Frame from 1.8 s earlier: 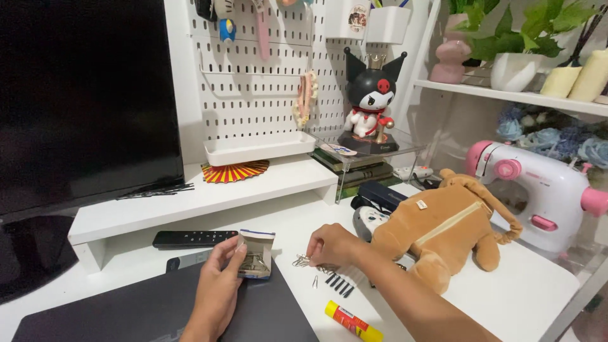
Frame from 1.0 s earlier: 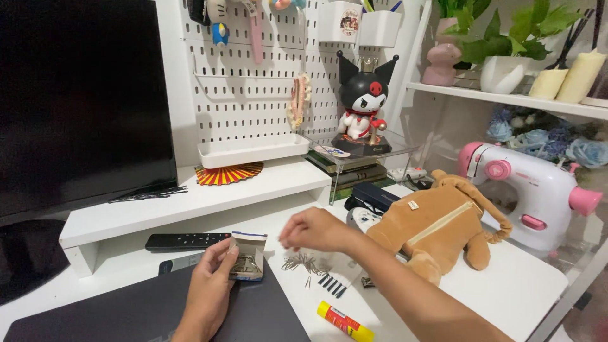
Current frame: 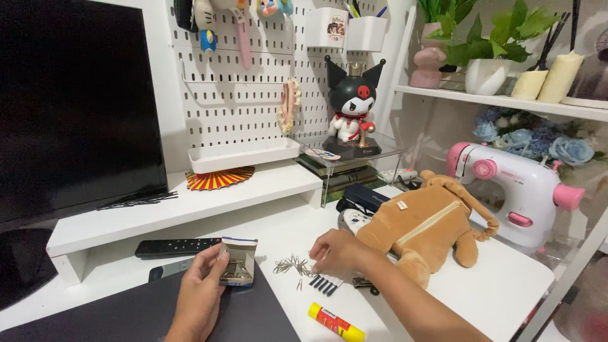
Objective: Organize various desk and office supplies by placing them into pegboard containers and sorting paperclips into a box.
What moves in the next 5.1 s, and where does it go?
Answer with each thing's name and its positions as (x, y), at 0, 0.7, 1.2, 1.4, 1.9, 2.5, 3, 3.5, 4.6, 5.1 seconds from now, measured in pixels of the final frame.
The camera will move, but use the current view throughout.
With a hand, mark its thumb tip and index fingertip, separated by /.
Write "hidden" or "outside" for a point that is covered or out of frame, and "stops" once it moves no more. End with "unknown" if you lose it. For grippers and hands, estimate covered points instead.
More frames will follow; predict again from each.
small open cardboard paperclip box: (237, 263) (238, 265) (239, 264) (239, 264) (239, 262) (238, 256) (238, 253) (238, 254) (237, 255) (234, 248)
silver paperclip: hidden (315, 270) (304, 259) (300, 252) (242, 265) hidden hidden hidden hidden hidden
silver paperclip: hidden hidden hidden hidden hidden hidden (298, 266) (300, 266) (252, 245) hidden
right hand: (317, 269)/(315, 260) (320, 272)/(319, 266) (304, 260)/(307, 259) (305, 248)/(306, 251) (247, 259)/(246, 261) (302, 259)/(302, 248) (302, 265)/(302, 261) (304, 265)/(307, 265) (255, 245)/(256, 244) (289, 282)/(283, 260)

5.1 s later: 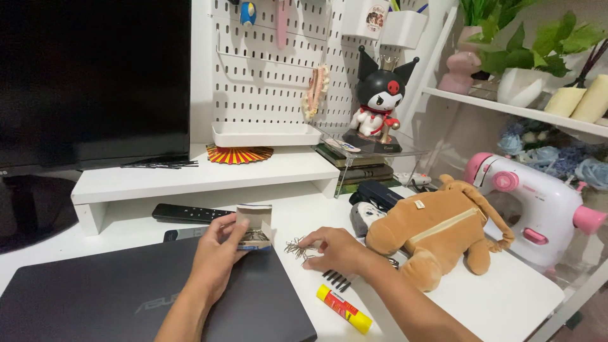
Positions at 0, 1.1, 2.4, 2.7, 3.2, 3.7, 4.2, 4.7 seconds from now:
small bunch of silver paperclips: (300, 248) (305, 237) (255, 226) (256, 226) hidden hidden hidden hidden
right hand: (305, 271)/(300, 247) (311, 235)/(311, 233) (267, 222)/(255, 218) (264, 222)/(254, 216) (280, 219)/(270, 213) (297, 255)/(299, 240) (298, 248)/(299, 245) (292, 248)/(296, 247)

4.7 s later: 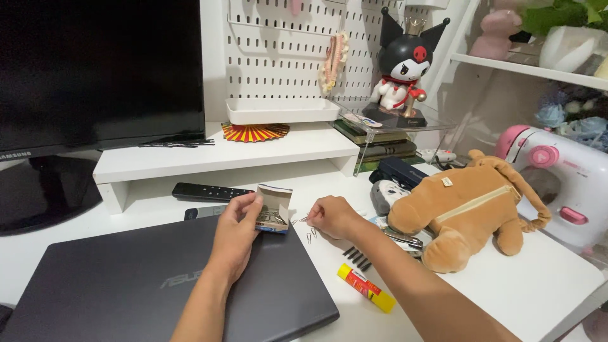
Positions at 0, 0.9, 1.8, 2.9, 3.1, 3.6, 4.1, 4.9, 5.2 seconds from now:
tangled bunch of silver paperclips: (304, 220) (315, 207) (276, 201) hidden hidden hidden hidden hidden hidden
silver paperclip: hidden hidden hidden hidden (332, 230) (334, 233) (295, 198) hidden hidden
right hand: (309, 222)/(313, 222) (318, 200)/(316, 199) (280, 195)/(274, 190) (302, 185)/(302, 184) (328, 215)/(328, 208) (336, 236)/(341, 233) (296, 196)/(301, 199) (306, 207)/(300, 201) (303, 231)/(289, 218)

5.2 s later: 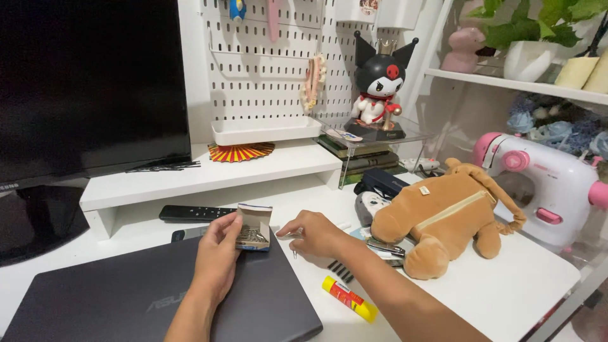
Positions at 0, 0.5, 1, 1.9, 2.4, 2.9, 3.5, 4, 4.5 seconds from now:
silver paperclip: (290, 235) (281, 238) (284, 238) (262, 220) hidden hidden hidden hidden hidden
silver paperclip: hidden hidden hidden (296, 254) (296, 254) (294, 252) (298, 242) (292, 238) (259, 220)
right hand: (293, 251)/(279, 238) (284, 242)/(278, 243) (281, 245)/(282, 241) (266, 218)/(267, 217) (302, 235)/(296, 232) (296, 258)/(300, 247) (302, 240)/(305, 242) (292, 236)/(299, 236) (261, 216)/(261, 215)

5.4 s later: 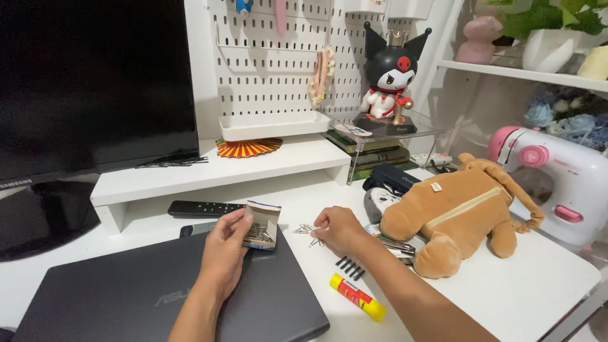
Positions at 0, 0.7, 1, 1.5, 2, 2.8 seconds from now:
silver paperclip: (314, 232) (317, 234) (316, 225) (261, 216) hidden hidden
right hand: (314, 235)/(319, 226) (317, 235)/(324, 233) (320, 224)/(322, 223) (269, 219)/(265, 212) (309, 220)/(307, 214) (310, 232)/(310, 231)

